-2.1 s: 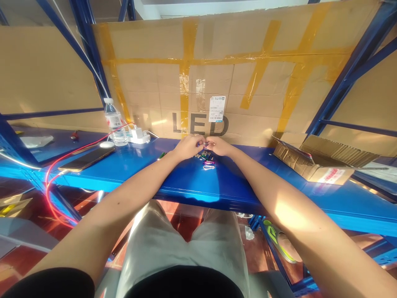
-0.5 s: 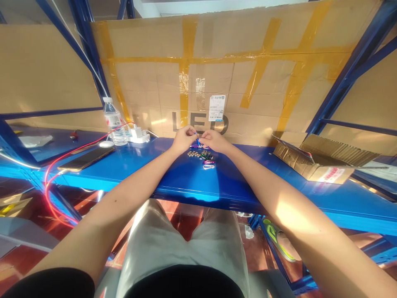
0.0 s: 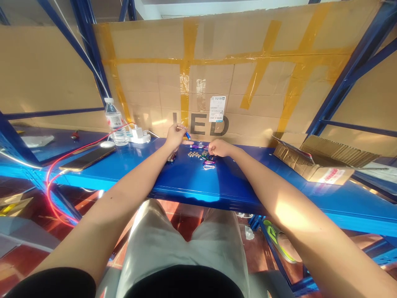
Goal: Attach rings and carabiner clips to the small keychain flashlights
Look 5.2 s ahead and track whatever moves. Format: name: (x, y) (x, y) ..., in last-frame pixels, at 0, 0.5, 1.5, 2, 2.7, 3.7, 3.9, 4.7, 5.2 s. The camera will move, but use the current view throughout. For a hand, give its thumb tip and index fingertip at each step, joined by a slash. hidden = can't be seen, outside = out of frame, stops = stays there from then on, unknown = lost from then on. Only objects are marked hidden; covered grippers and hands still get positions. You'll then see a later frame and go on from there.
blue keychain flashlight: (188, 136) (189, 137) (200, 137) stops
left hand: (188, 128)/(184, 128) (194, 132)/(190, 130) (201, 140)/(201, 138) (201, 138)/(201, 143) (199, 140)/(196, 147) (200, 141)/(202, 145) stops

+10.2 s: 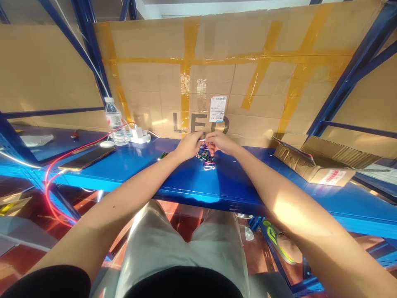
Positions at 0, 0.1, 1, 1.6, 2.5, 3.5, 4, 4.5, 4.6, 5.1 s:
blue keychain flashlight: (202, 140) (202, 140) (202, 139) (203, 139) (203, 141) (201, 153) (199, 147) (196, 137) (197, 135) (199, 138)
small carabiner clip: hidden hidden hidden hidden hidden (208, 157) (206, 149) (204, 137) stops
left hand: (200, 142)/(201, 142) (200, 142)/(201, 142) (201, 141)/(201, 143) (201, 138)/(202, 143) (201, 138)/(204, 143) (203, 164)/(200, 163) (200, 155)/(197, 154) (203, 139)/(198, 139) (202, 136)/(198, 136) (201, 136)/(199, 143)
right hand: (203, 144)/(209, 144) (204, 144)/(208, 144) (205, 143)/(210, 141) (207, 141)/(210, 138) (206, 139)/(210, 138) (210, 168)/(215, 165) (208, 156)/(208, 154) (200, 139)/(203, 136) (200, 137)/(205, 135) (206, 137)/(207, 138)

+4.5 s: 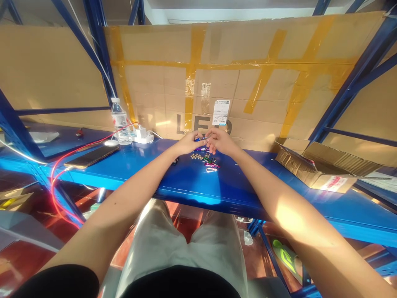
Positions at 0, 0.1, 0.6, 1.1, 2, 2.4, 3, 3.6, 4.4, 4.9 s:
left hand: (206, 141)/(202, 141) (205, 138)/(202, 138) (204, 139)/(202, 145) (204, 142)/(205, 146) (205, 145)/(204, 149) (205, 145)/(206, 145) (206, 142)/(208, 145) (206, 143)/(207, 143) (203, 142)/(207, 139) (204, 143)/(208, 144)
right hand: (203, 141)/(206, 139) (204, 139)/(208, 138) (209, 139)/(210, 140) (211, 141)/(209, 144) (213, 145)/(208, 147) (209, 142)/(207, 142) (207, 141)/(210, 143) (207, 139)/(211, 141) (206, 142)/(211, 145) (204, 148)/(211, 150)

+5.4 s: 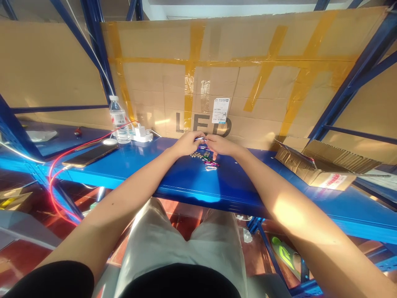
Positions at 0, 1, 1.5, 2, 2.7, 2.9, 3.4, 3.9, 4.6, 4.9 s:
right hand: (203, 144)/(206, 146) (205, 144)/(210, 145) (207, 144)/(208, 146) (204, 145)/(206, 146) (201, 147)/(207, 150) (200, 146)/(207, 150) (202, 146)/(205, 149) (201, 147)/(205, 150) (201, 149)/(204, 150) (202, 152)/(207, 147)

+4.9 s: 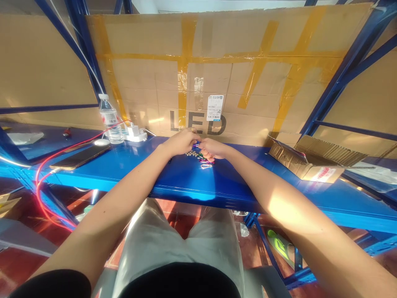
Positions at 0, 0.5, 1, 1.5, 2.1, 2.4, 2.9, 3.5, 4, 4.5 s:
left hand: (194, 140)/(201, 146) (195, 139)/(199, 142) (192, 136)/(197, 137) (195, 138)/(199, 136) (179, 112)/(197, 121) (175, 113)/(198, 123) (181, 113)/(201, 126) stops
right hand: (197, 150)/(202, 145) (196, 148)/(201, 145) (196, 147)/(201, 147) (195, 144)/(200, 145) (191, 140)/(194, 146) (192, 141)/(191, 148) (193, 140)/(188, 144) (193, 140)/(187, 145) (194, 140)/(188, 143) (194, 139)/(191, 146)

